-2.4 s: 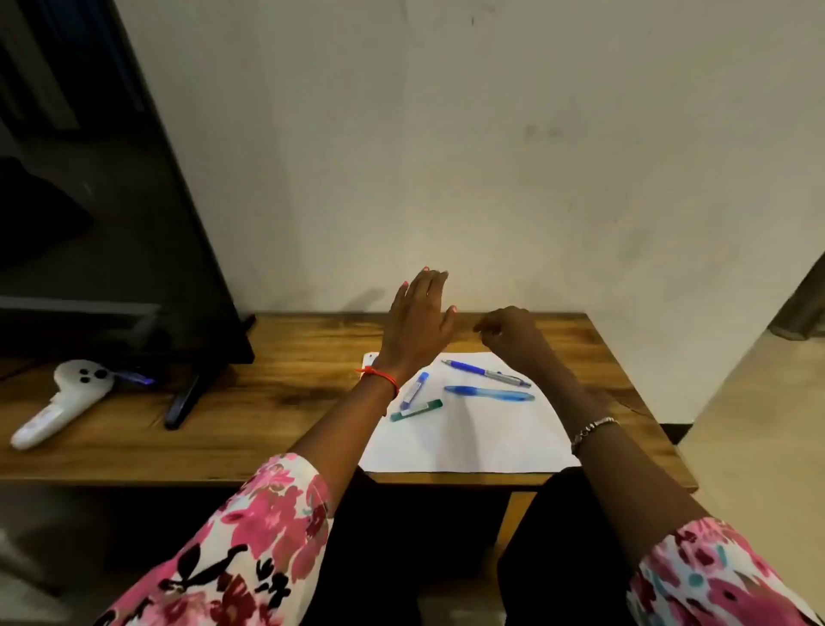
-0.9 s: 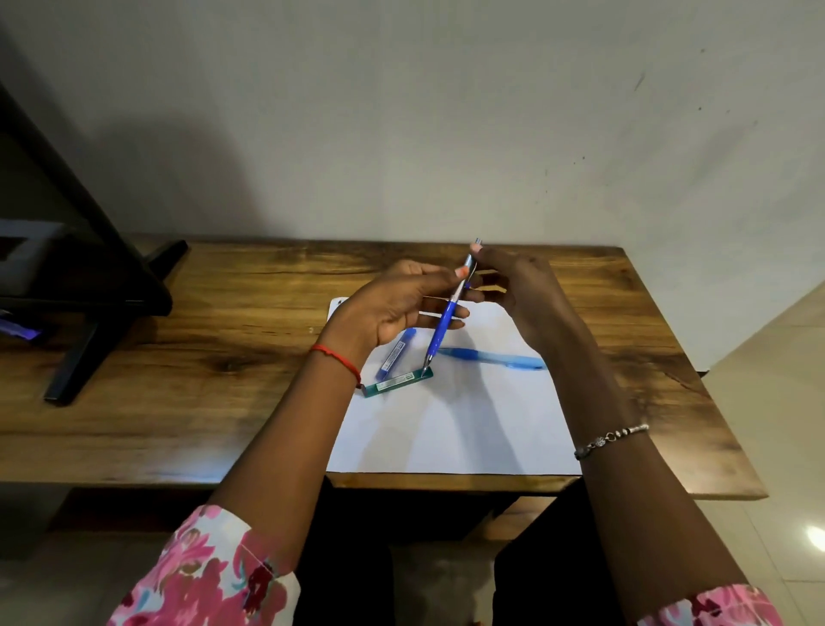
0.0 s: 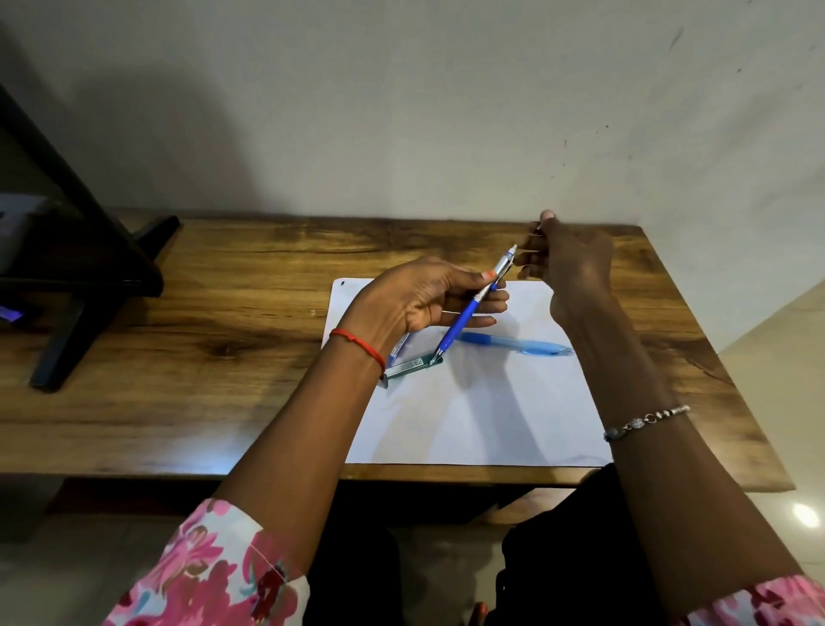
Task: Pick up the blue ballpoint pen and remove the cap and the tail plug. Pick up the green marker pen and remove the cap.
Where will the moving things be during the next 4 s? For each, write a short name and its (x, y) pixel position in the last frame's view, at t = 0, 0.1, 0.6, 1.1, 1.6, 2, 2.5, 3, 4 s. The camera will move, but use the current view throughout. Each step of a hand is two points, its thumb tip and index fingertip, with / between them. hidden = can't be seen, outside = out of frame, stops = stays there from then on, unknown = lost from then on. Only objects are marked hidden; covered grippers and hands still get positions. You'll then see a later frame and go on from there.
blue and silver mechanical pencil: (474, 302) (470, 301) (455, 299) (457, 303) (444, 299) (440, 297) (459, 288) (454, 296) (457, 311)
small silver pencil cap: (538, 230) (541, 231) (521, 264) (551, 264) (532, 292) (520, 310) stops
left hand: (493, 278)/(503, 291) (490, 276)/(500, 290) (482, 273)/(492, 286) (480, 279)/(488, 293) (465, 274)/(469, 286) (462, 273)/(466, 282) (467, 285)/(466, 270) (437, 306)/(448, 280) (426, 291)/(417, 286)
right hand: (546, 216)/(527, 231) (542, 228)/(528, 236) (499, 245)/(501, 252) (526, 248)/(523, 256) (513, 313)/(516, 301) (530, 303)/(518, 302) (500, 274)/(494, 265) (482, 309)/(484, 293) (475, 311)/(483, 303)

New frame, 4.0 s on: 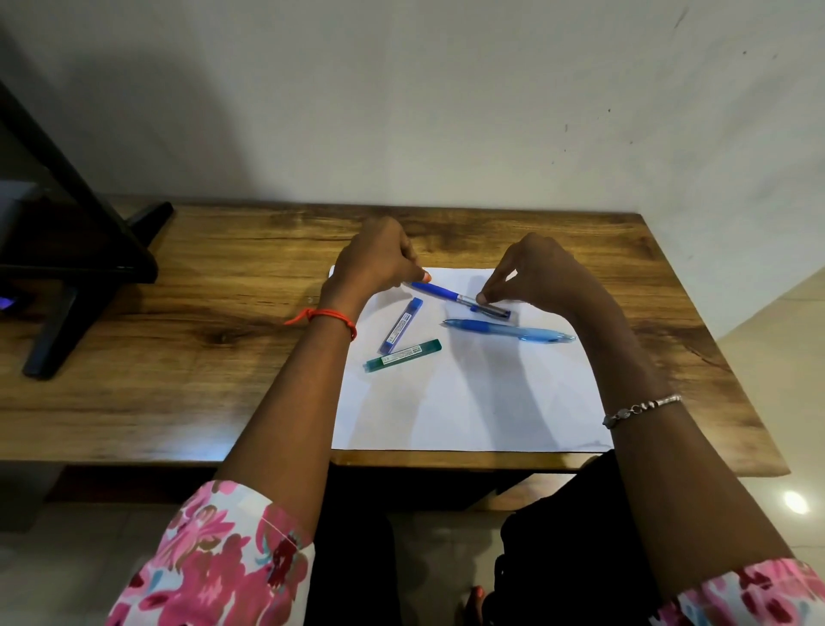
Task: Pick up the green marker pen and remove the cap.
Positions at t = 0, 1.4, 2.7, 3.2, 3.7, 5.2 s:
green lead case with white label: (404, 355) (460, 266) (440, 279) (439, 276) (438, 277) (442, 288)
small green case cap: (436, 345) (473, 229) (504, 279) (502, 283) (499, 287) hidden
left hand: (425, 278)/(415, 273) (457, 251)/(483, 258) (450, 268)/(459, 277) (454, 267)/(459, 275) (451, 269)/(456, 279) (449, 272)/(467, 272)
right hand: (474, 298)/(482, 290) (480, 236)/(463, 219) (477, 273)/(469, 275) (475, 281)/(462, 282) (475, 282)/(462, 284) (493, 233)/(488, 231)

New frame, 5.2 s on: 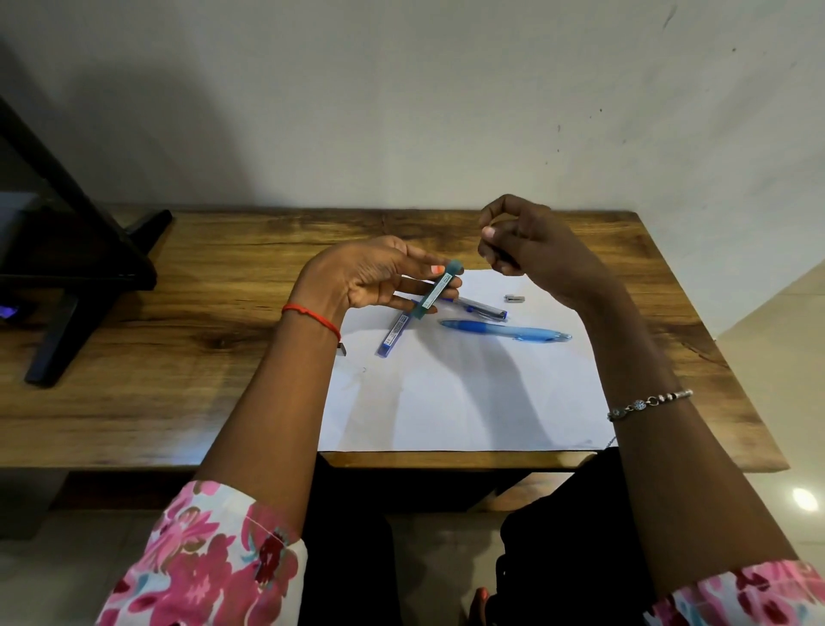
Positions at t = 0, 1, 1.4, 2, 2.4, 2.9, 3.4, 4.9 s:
green lead case with white label: (437, 289) (435, 281) (433, 278) (436, 276) (437, 276) (437, 279) (432, 283) (436, 317)
small green case cap: hidden hidden hidden (478, 226) (461, 243) (460, 247) (458, 253) (460, 293)
left hand: (444, 273)/(462, 273) (445, 263)/(464, 266) (441, 261)/(458, 263) (439, 261)/(456, 261) (439, 261)/(456, 264) (444, 264)/(457, 267) (440, 267)/(454, 273) (432, 258)/(444, 263)
right hand: (487, 233)/(482, 232) (496, 232)/(490, 231) (516, 219)/(508, 207) (479, 235)/(458, 210) (471, 245)/(454, 233) (471, 244)/(449, 238) (469, 248)/(448, 240) (468, 292)/(455, 284)

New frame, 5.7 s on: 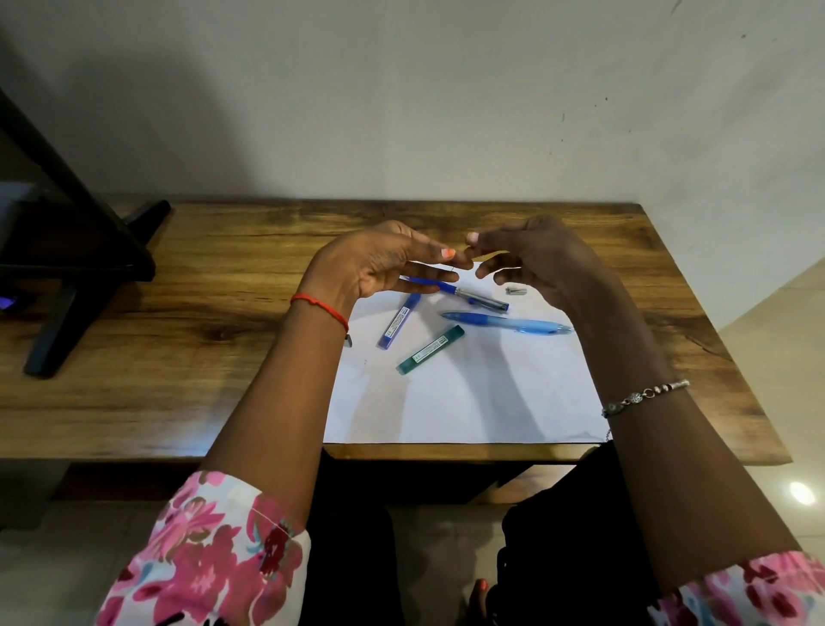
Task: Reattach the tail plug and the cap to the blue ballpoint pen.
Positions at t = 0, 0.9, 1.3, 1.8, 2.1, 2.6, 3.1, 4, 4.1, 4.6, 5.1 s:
blue and silver mechanical pencil: (456, 292) (462, 238) (465, 213) (465, 219) (465, 220) (465, 221) (462, 218) (460, 222) stops
thin pencil lead: hidden (531, 172) (560, 149) (499, 169) (498, 169) (493, 167) hidden hidden hidden hidden hidden
left hand: (456, 256)/(465, 261) (449, 244)/(458, 236) (455, 230)/(464, 212) stops
right hand: (474, 239)/(470, 245) (538, 168)/(530, 171) (567, 141)/(558, 142) (523, 147)/(517, 141) (520, 148)/(513, 143) (497, 166)/(492, 172) (526, 191)/(512, 197) (506, 285)/(509, 269) (509, 282)/(512, 266) (513, 263)/(509, 263) (507, 176)/(500, 154)

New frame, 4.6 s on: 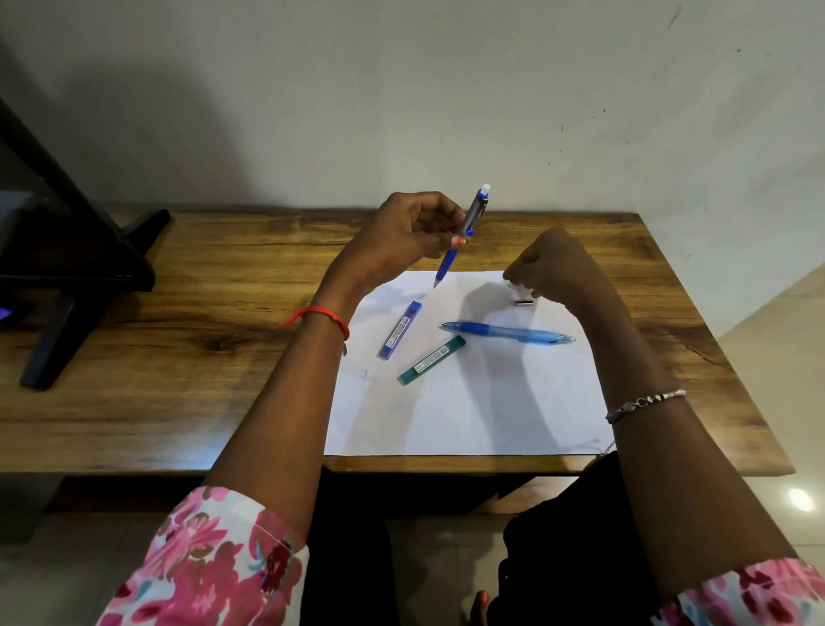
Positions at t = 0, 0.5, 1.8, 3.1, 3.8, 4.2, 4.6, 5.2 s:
blue and silver mechanical pencil: (463, 235) (462, 237) (448, 245) (457, 228) (456, 222) (457, 222) (457, 226) (461, 233)
small silver pencil cap: (523, 302) (523, 302) (523, 302) (523, 302) (523, 302) (522, 315) (521, 163) (516, 167)
tiny white eraser plug: hidden (508, 178) (497, 205) (499, 173) (491, 157) (492, 159) (496, 167) (502, 178)
left hand: (461, 247)/(465, 227) (458, 244)/(464, 227) (451, 250)/(456, 234) (459, 231)/(461, 218) (460, 223)/(463, 209) (460, 225)/(462, 209) (460, 231)/(465, 216) (463, 239)/(469, 223)
right hand: (513, 273)/(509, 273) (509, 188)/(502, 167) (501, 205)/(493, 181) (546, 316)/(543, 309) (533, 314)/(528, 312) (523, 313)/(527, 307) (522, 176)/(519, 152) (512, 171)/(516, 152)

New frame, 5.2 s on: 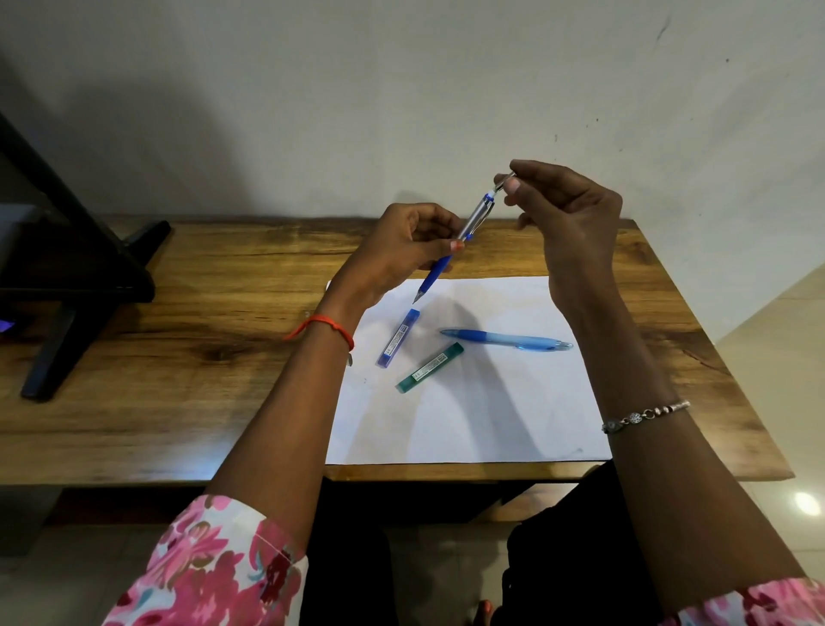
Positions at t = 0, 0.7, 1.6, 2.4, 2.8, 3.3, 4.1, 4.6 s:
blue and silver mechanical pencil: (456, 243) (468, 238) (547, 176) stops
small silver pencil cap: (505, 182) (499, 174) (590, 91) (598, 91) (597, 92) (597, 95) (605, 92) (607, 102)
left hand: (458, 248)/(464, 232) (468, 242)/(474, 228) (472, 239)/(495, 266) (476, 261)/(495, 281) (474, 262)/(493, 280) (472, 265)/(489, 278) (474, 271)/(490, 276) (469, 248)/(490, 265)
right hand: (505, 182)/(509, 163) (491, 190)/(495, 163) (583, 86)/(562, 125) (587, 88)/(556, 122) (590, 87)/(553, 121) (590, 88)/(555, 122) (601, 84)/(553, 115) (615, 96)/(561, 126)

